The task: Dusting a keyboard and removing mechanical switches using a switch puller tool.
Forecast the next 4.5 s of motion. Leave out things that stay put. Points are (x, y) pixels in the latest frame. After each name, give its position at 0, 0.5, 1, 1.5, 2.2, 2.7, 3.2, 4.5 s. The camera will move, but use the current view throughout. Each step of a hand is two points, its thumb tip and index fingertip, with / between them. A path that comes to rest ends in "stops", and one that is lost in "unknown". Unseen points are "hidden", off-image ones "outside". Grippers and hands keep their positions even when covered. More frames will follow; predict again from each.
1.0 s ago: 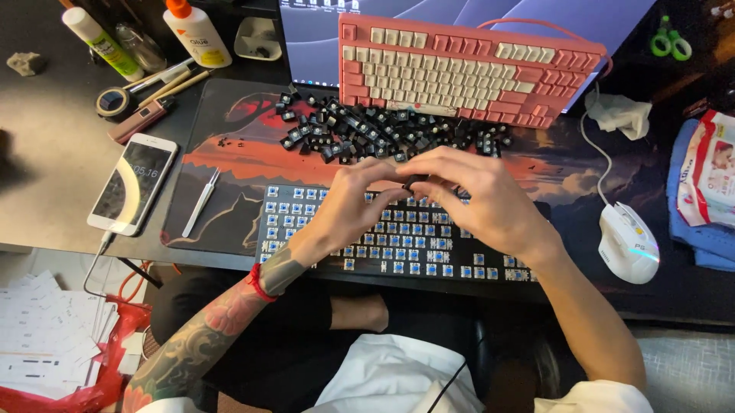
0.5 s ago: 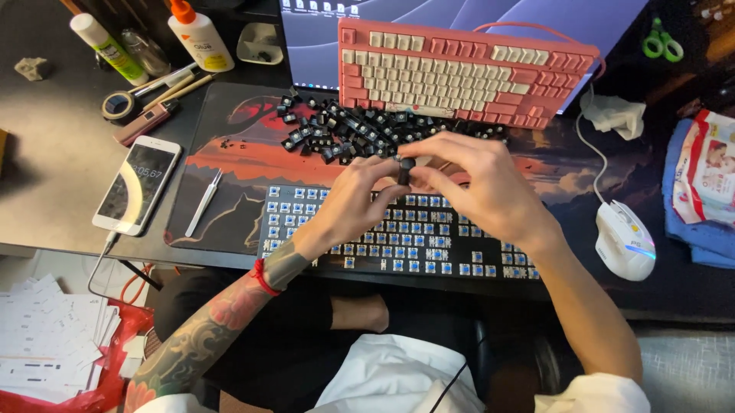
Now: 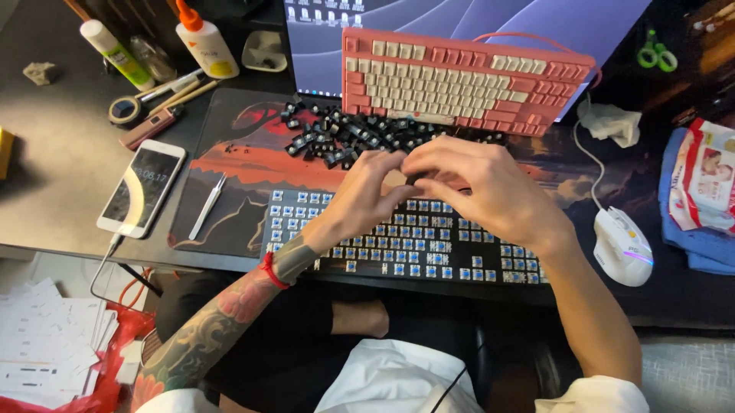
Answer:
small black-handled tool with metal shaft: (412, 180) (412, 177) (413, 175) (411, 175) (419, 176) (424, 177) (412, 172) (458, 325)
left hand: (425, 187)/(419, 185) (414, 190)/(418, 186) (419, 191)/(413, 186) (417, 188)/(414, 188) (410, 194)/(410, 194) (422, 197)/(406, 186) (364, 193)/(388, 165) (405, 274)/(406, 274)
right hand: (417, 186)/(404, 163) (411, 183)/(403, 165) (408, 183)/(402, 162) (407, 182)/(402, 166) (405, 188)/(400, 182) (406, 189)/(425, 180) (389, 184)/(418, 173) (424, 301)/(424, 285)

